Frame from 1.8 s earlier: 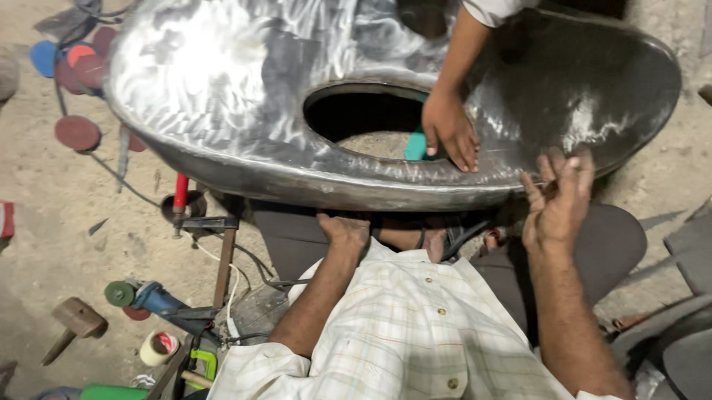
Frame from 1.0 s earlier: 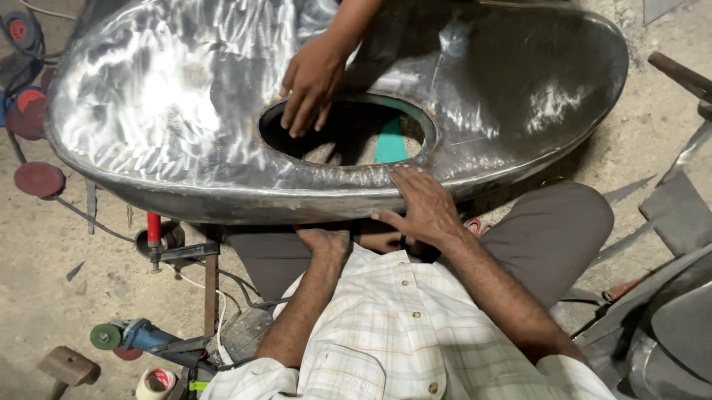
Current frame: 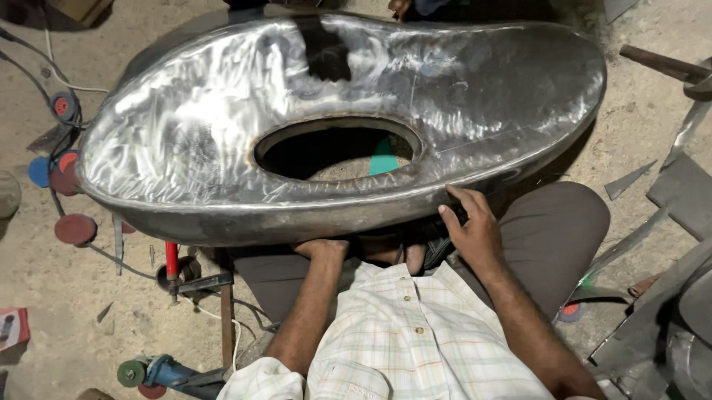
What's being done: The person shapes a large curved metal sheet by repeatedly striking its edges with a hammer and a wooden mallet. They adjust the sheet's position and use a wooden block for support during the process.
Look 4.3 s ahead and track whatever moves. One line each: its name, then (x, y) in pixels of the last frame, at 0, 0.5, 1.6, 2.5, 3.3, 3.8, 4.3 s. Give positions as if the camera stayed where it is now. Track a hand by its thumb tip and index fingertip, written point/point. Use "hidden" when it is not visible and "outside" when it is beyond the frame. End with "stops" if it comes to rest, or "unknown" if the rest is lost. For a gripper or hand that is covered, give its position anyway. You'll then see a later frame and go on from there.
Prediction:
large curved metal shell with oval hole: (339, 128) (350, 127) (341, 141) (292, 3) stops
left hand: (287, 230)/(308, 203) (291, 229)/(309, 203) (304, 230)/(323, 212) (285, 167)/(301, 159) (302, 234)/(298, 223) (299, 253)/(294, 246) (298, 251)/(292, 246)
right hand: (443, 209)/(449, 188) (429, 220)/(439, 186) (437, 225)/(442, 182) (496, 195)/(532, 153) (476, 197)/(487, 172) (461, 194)/(468, 178) (455, 199)/(461, 182)

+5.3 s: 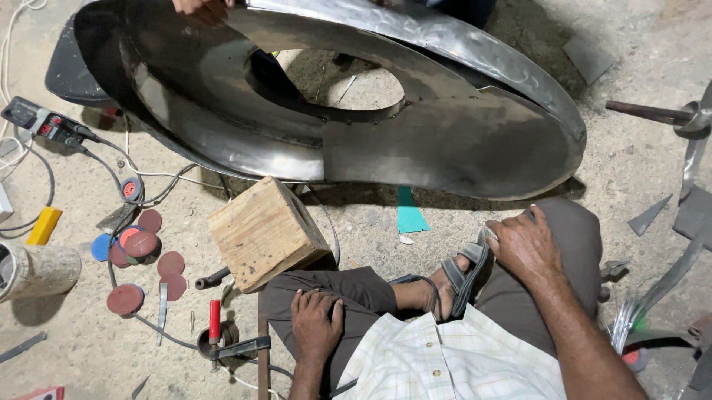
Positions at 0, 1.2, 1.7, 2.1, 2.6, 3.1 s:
left hand: (339, 302)/(335, 298) (407, 308)/(405, 295) outside unknown

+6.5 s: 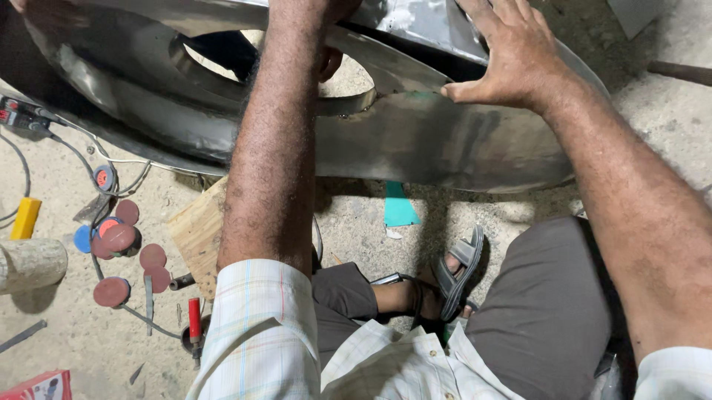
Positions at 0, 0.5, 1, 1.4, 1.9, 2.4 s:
large curved metal shell with oval hole: (306, 83) (302, 71) (310, 65) (314, 70) (319, 83) (329, 114)
right hand: (447, 95)/outside (445, 98)/outside outside/(491, 5) outside/(487, 33) outside/(491, 4) (505, 85)/(499, 94)

